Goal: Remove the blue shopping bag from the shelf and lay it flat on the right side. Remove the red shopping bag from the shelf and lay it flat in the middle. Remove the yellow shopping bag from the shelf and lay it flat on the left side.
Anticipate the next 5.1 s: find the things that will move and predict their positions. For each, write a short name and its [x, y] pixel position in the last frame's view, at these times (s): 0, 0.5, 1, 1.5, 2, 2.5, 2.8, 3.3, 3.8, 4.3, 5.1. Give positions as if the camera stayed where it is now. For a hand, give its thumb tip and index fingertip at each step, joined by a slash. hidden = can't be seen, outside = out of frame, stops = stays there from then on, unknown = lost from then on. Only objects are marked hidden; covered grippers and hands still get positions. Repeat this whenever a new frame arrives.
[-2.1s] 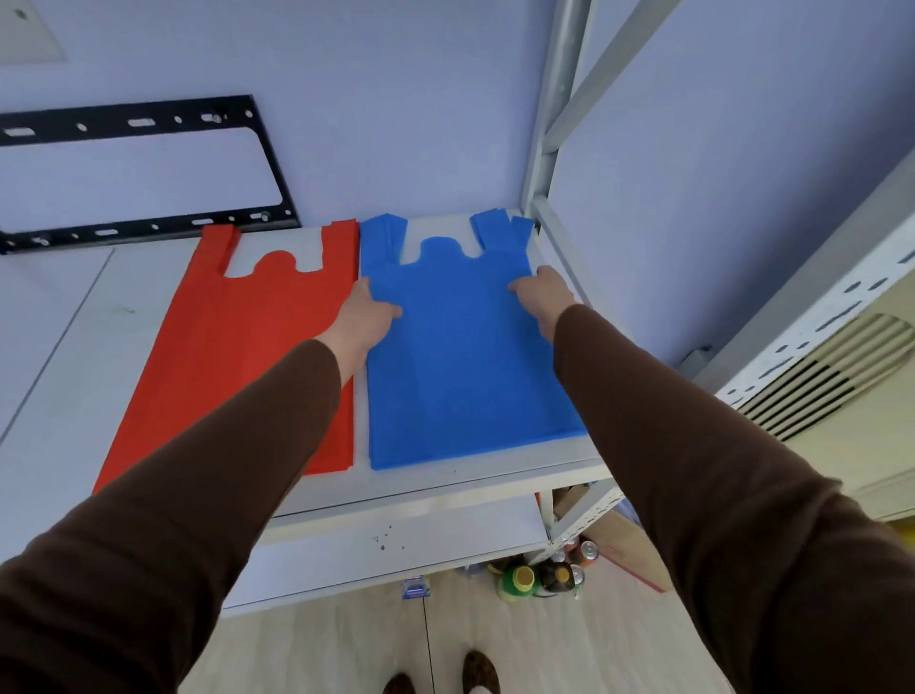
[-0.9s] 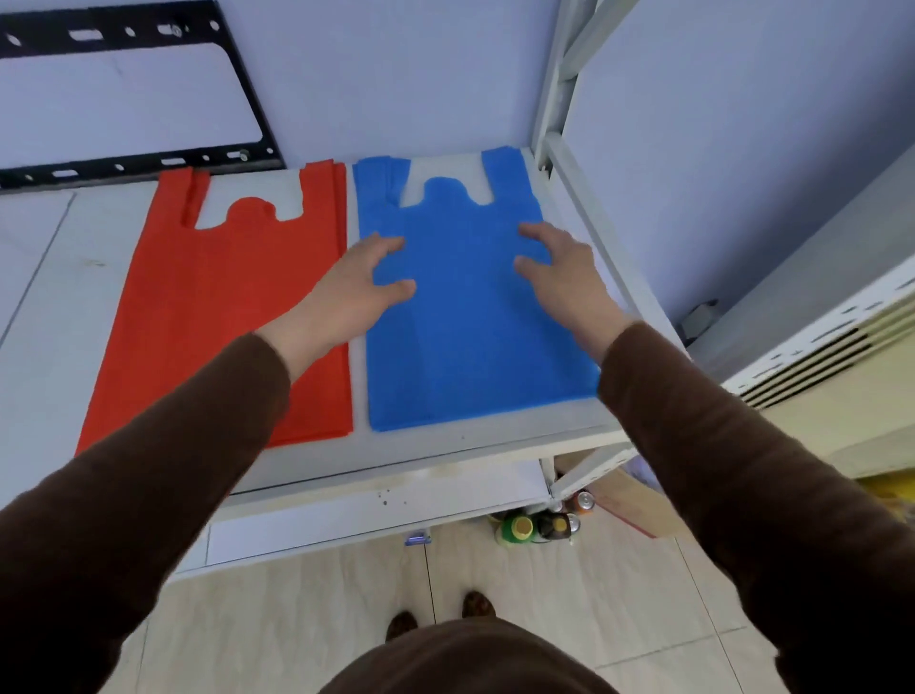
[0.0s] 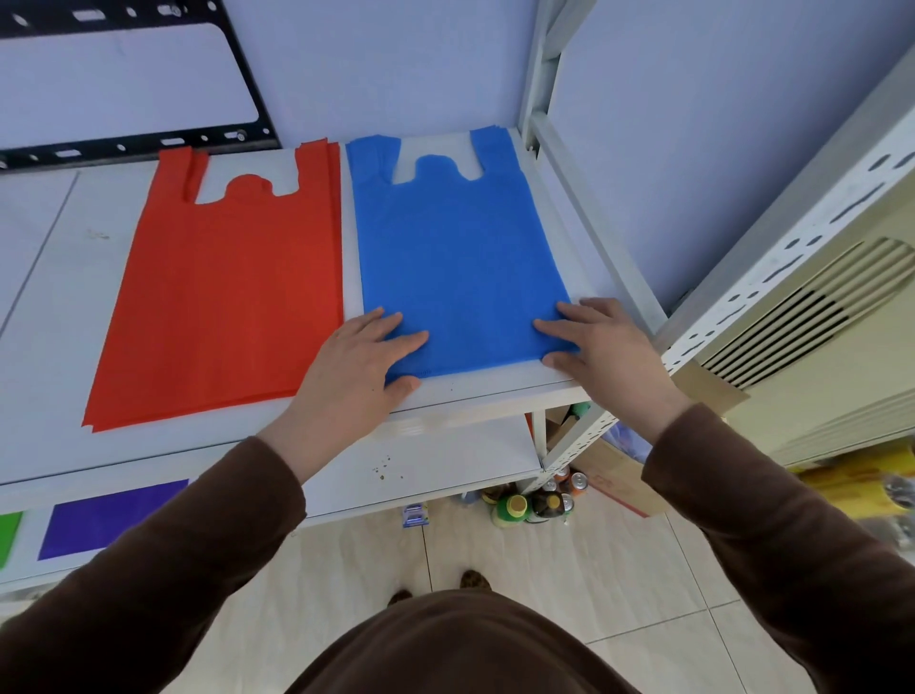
red shopping bag: [232, 293] [232, 293] [232, 293] [260, 292] [290, 298] [291, 302] [265, 294] [264, 297] [275, 293] [269, 234] [269, 234]
left hand: [418, 372]/[424, 322] [429, 369]/[438, 328] [336, 348]/[340, 306] [161, 322]/[166, 282] [161, 214]/[159, 196] [125, 222]/[123, 208] [87, 331]/[93, 297] [120, 408]/[111, 326] [131, 421]/[162, 363] outside/[0, 355] outside
right hand: [545, 352]/[539, 312] [536, 352]/[532, 314] [412, 317]/[414, 281] [272, 279]/[309, 257] [290, 202]/[300, 195] [275, 190]/[326, 189] [293, 307]/[329, 278] [283, 379]/[306, 308] [277, 405]/[281, 352] [52, 384]/[66, 335] outside

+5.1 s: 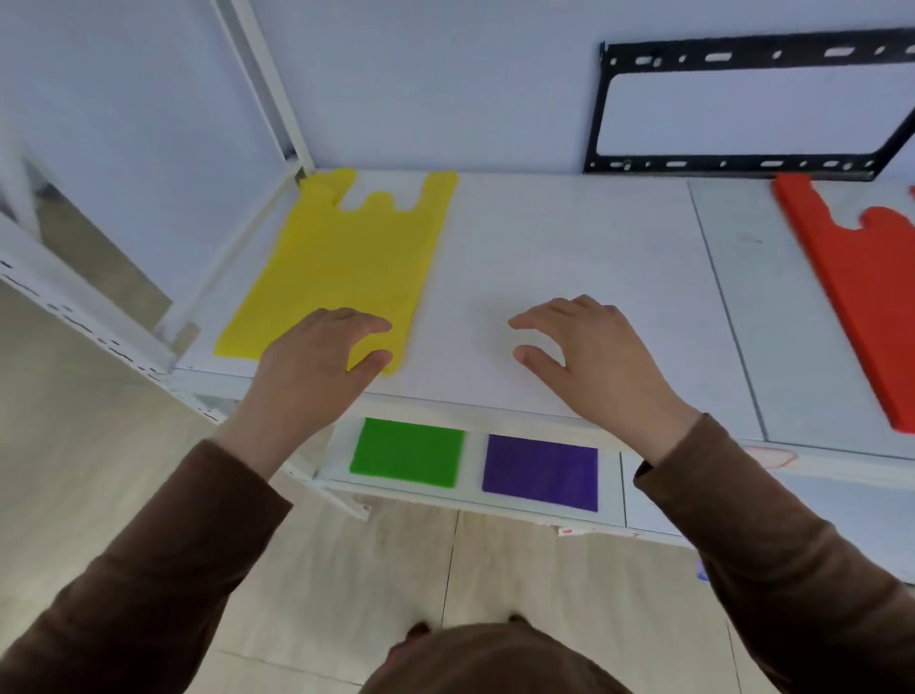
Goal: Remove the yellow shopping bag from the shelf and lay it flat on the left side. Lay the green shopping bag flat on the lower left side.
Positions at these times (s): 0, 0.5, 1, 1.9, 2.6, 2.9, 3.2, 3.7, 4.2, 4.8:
yellow shopping bag: [347, 272] [347, 272] [376, 294] [378, 292] [354, 280] [355, 280] [356, 279] [352, 288] [352, 288] hidden
left hand: [378, 345]/[382, 320] [265, 300]/[267, 270] [298, 217]/[282, 200] [309, 204]/[305, 179] [251, 355]/[274, 327] [250, 359]/[272, 326] [249, 354]/[271, 323] [237, 399]/[258, 373] [315, 526]/[332, 502] [366, 421]/[361, 407]
right hand: [518, 344]/[509, 320] [366, 331]/[382, 294] [379, 278]/[400, 251] [378, 292]/[403, 252] [362, 371]/[363, 344] [350, 372]/[359, 347] [357, 368]/[361, 343] [363, 412]/[368, 395] [422, 531]/[424, 503] [455, 435]/[468, 420]

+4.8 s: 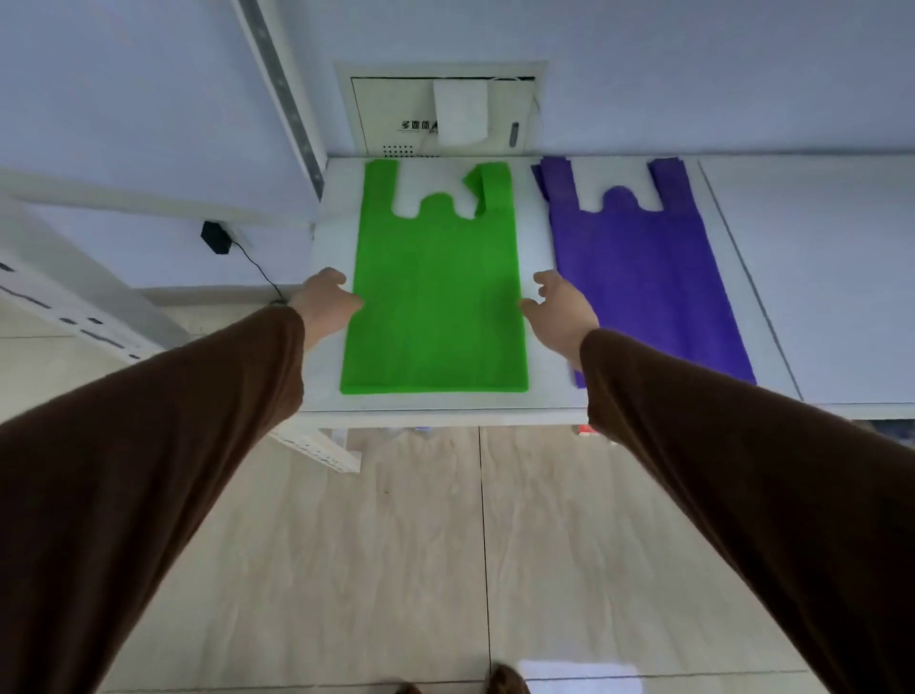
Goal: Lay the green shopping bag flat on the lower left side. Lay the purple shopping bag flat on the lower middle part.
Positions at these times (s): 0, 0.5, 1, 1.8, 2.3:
left hand: [359, 300]/[342, 280] [354, 279]/[346, 275] [377, 359]/[352, 309] [474, 380]/[485, 334] [611, 369]/[593, 323]
right hand: [525, 298]/[537, 274] [500, 269]/[525, 256] [495, 368]/[519, 321] [599, 379]/[598, 344] [734, 349]/[744, 325]

